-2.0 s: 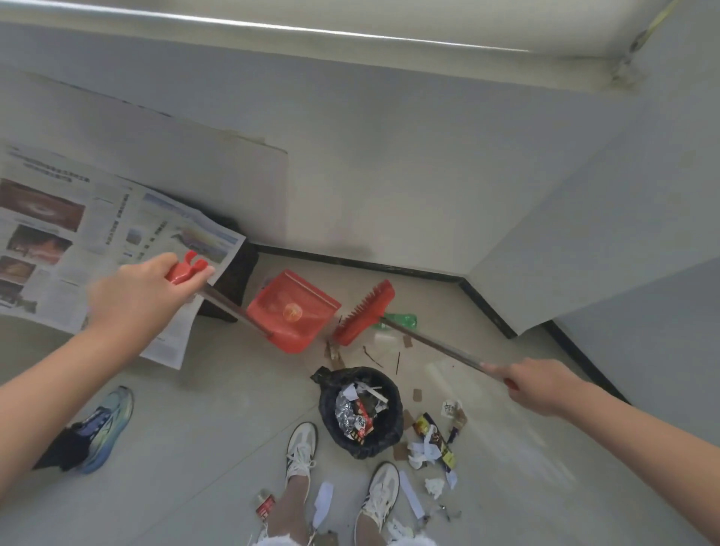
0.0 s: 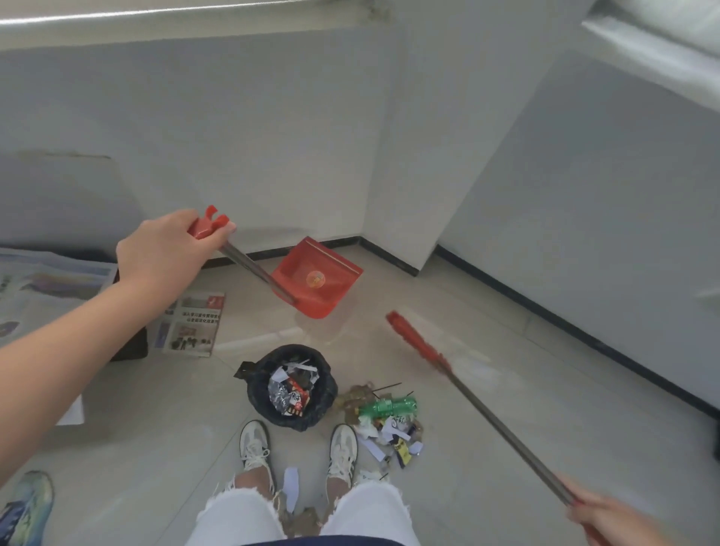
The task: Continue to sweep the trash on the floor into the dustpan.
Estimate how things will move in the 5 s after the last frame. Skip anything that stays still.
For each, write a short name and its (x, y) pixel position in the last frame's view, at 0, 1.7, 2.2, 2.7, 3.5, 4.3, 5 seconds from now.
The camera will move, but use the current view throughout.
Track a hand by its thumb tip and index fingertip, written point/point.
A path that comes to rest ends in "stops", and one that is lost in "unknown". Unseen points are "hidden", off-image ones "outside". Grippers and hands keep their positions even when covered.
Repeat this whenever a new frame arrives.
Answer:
red long-handled dustpan: (315, 279) outside outside outside outside outside outside
red broom with metal handle: (419, 342) outside outside outside outside outside outside
green plastic bottle: (389, 408) (389, 408) (389, 408) (389, 408) outside outside outside
left hand: (234, 222)/(197, 248) outside unknown
right hand: (547, 503)/(545, 472) outside outside outside outside outside outside

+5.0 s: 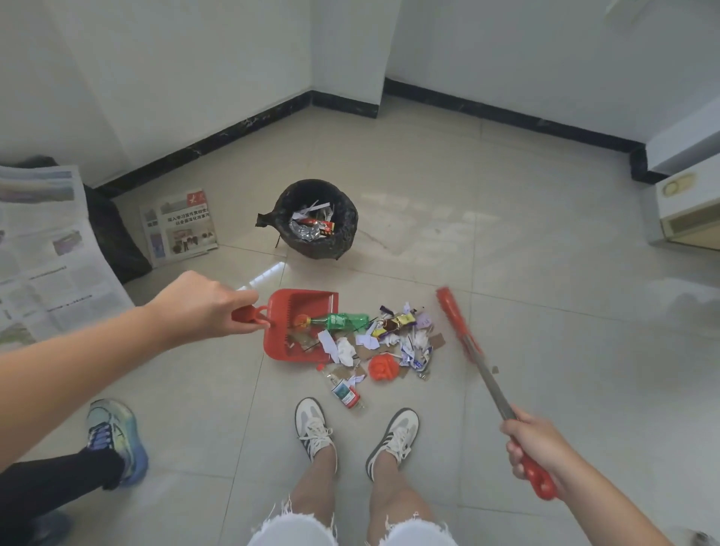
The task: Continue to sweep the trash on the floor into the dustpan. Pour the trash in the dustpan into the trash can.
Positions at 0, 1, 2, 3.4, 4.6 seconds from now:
red long-handled dustpan: (300, 324) (378, 328) (377, 338) (384, 328) (414, 182)
red broom with metal handle: (458, 324) (382, 303) (410, 327) (472, 315) (450, 241)
green plastic bottle: (342, 322) (341, 288) (300, 266) stops
pile of paper and cardboard scraps: (391, 340) (377, 345) (386, 342) (397, 329) (406, 164)
left hand: (266, 314)/(231, 308) (367, 306)/(334, 297) (360, 313)/(319, 314) (311, 272)/(250, 274) (179, 273)/(207, 300)
right hand: (505, 436)/(495, 415) (405, 441)/(406, 399) (495, 475)/(480, 428) (555, 428)/(540, 400) (560, 292)/(544, 282)

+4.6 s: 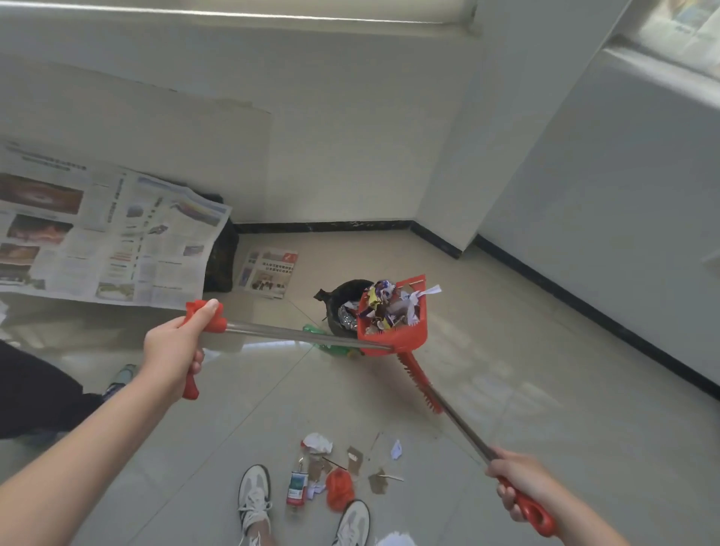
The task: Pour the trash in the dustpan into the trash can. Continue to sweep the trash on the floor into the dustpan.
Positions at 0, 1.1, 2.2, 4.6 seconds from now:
red long-handled dustpan: (393, 319) (367, 302) (365, 286) (259, 318)
red broom with metal handle: (419, 379) (389, 373) (375, 392) (388, 328)
trash can with black liner: (352, 310) (352, 310) (352, 310) (394, 282)
pile of paper and cardboard scraps: (393, 304) (348, 302) (362, 320) (397, 279)
white paper scrap: hidden (319, 280) (367, 400) (367, 400)
left hand: (215, 301)/(222, 324) (197, 396)/(192, 424) (205, 485)/(197, 494) (157, 287)/(119, 283)
right hand: (492, 480)/(481, 462) (466, 456)/(459, 430) (454, 474)/(447, 445) (427, 392)/(417, 386)

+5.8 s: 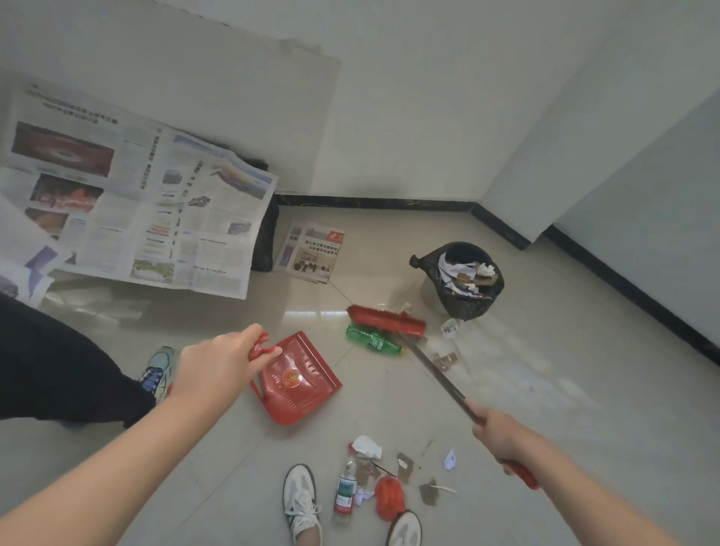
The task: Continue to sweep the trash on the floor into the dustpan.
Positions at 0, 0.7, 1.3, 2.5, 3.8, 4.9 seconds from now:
red long-handled dustpan: (292, 378) (388, 397) (413, 413) (311, 520) outside (537, 467)
red broom with metal handle: (386, 321) (527, 354) (493, 397) (493, 517) outside (628, 465)
green plastic bottle: (375, 340) (409, 451) (409, 451) (409, 451) (396, 498) (576, 440)
clear bottle with red label: (347, 487) (347, 487) (347, 487) (347, 487) (364, 497) (430, 427)
crumpled orange wrapper: (389, 496) (389, 496) (389, 496) (389, 496) (387, 505) (442, 416)
left hand: (285, 354)/(251, 357) (369, 392)/(346, 378) (401, 398)/(370, 385) (241, 466)/(220, 451) (370, 529)/(351, 516) (509, 412)/(479, 400)
right hand: (487, 430)/(467, 404) (610, 507)/(589, 474) outside/(544, 520) outside outside outside

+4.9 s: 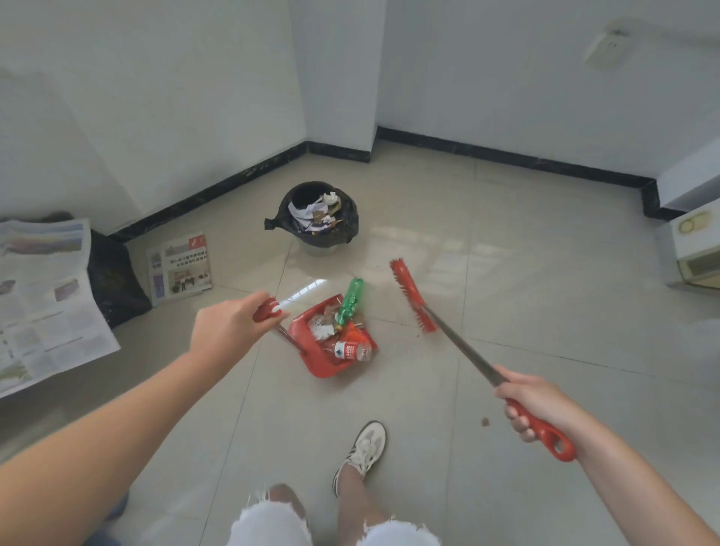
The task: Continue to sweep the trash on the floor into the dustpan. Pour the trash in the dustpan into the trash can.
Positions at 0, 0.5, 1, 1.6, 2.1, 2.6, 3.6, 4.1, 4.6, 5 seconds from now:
red long-handled dustpan: (330, 338) (323, 298) (289, 272) (346, 224) (361, 154) (329, 146) (300, 154) (309, 154) (330, 142) (329, 138)
red broom with metal handle: (413, 295) (396, 264) (330, 273) (414, 215) (433, 232) (375, 240) (353, 239) (339, 238) (333, 254) (339, 247)
green plastic bottle: (350, 302) (365, 265) (299, 271) (356, 239) (363, 175) (321, 177) (308, 203) (329, 208) (342, 206) (341, 206)
clear bottle with red label: (350, 351) (348, 338) (326, 338) (368, 307) (390, 222) (352, 189) (300, 211) (310, 208) (320, 215) (318, 218)
crumpled orange wrapper: (357, 337) (354, 324) (335, 329) (376, 295) (387, 208) (338, 184) (294, 205) (299, 206) (310, 213) (310, 213)
left hand: (288, 311)/(260, 316) (278, 284)/(250, 287) (278, 264)/(252, 250) (279, 205)/(250, 222) (183, 139)/(170, 161) (89, 187)/(82, 219) (142, 291)/(159, 306) (180, 289)/(195, 295) (207, 293)/(219, 299) (219, 290)/(230, 296)
right hand: (499, 396)/(487, 365) (449, 333)/(434, 320) (420, 320)/(403, 308) (497, 270)/(482, 257) (510, 264)/(499, 262) (464, 256)/(453, 251) (436, 248)/(427, 243) (413, 250)/(409, 251) (415, 263)/(406, 255) (418, 263)/(410, 255)

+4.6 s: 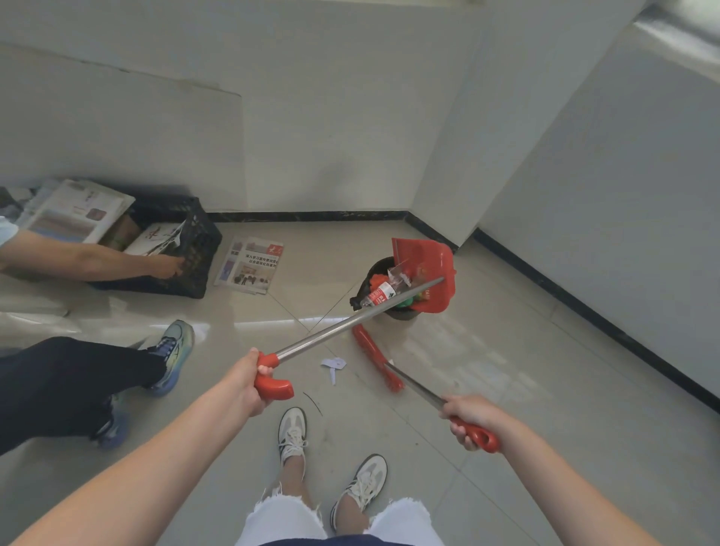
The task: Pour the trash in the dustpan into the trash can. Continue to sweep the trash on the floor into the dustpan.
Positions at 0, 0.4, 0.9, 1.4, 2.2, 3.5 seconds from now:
red long-handled dustpan: (424, 274) (425, 269) (448, 237) (439, 261) (454, 455) (231, 399)
red broom with metal handle: (377, 358) (386, 354) (368, 348) (405, 352) (475, 431) (310, 397)
white paper scrap: (333, 365) (333, 365) (333, 365) (333, 365) (333, 365) (311, 392)
left hand: (259, 347)/(265, 361) (269, 349)/(274, 362) (279, 329)/(283, 340) (213, 344)/(217, 359) (305, 377)/(284, 403) (156, 382)/(125, 417)
right hand: (446, 417)/(442, 397) (449, 417)/(445, 398) (450, 401)/(447, 394) (478, 411)/(469, 399) (542, 509)/(536, 499) (340, 528)/(335, 497)

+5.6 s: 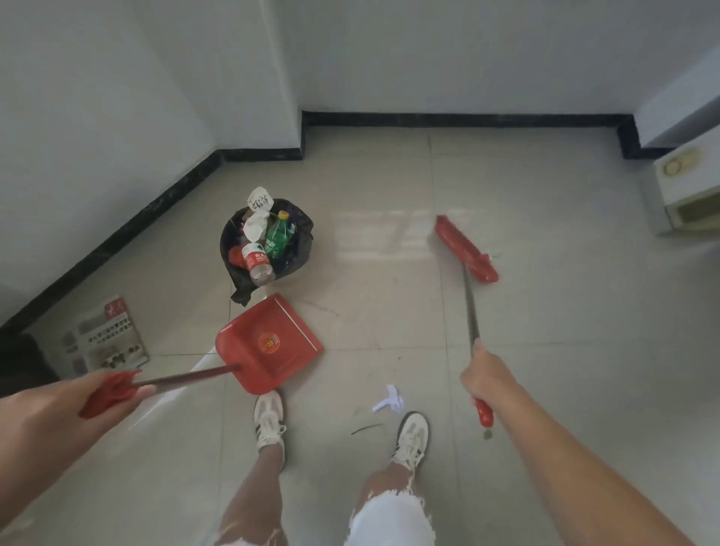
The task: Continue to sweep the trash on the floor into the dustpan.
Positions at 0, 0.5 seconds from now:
red long-handled dustpan: (269, 343) (181, 328)
red broom with metal handle: (466, 249) (323, 368)
left hand: (129, 404)/(126, 388) (104, 351)/(91, 352)
right hand: (477, 378)/(478, 350) outside/(408, 506)

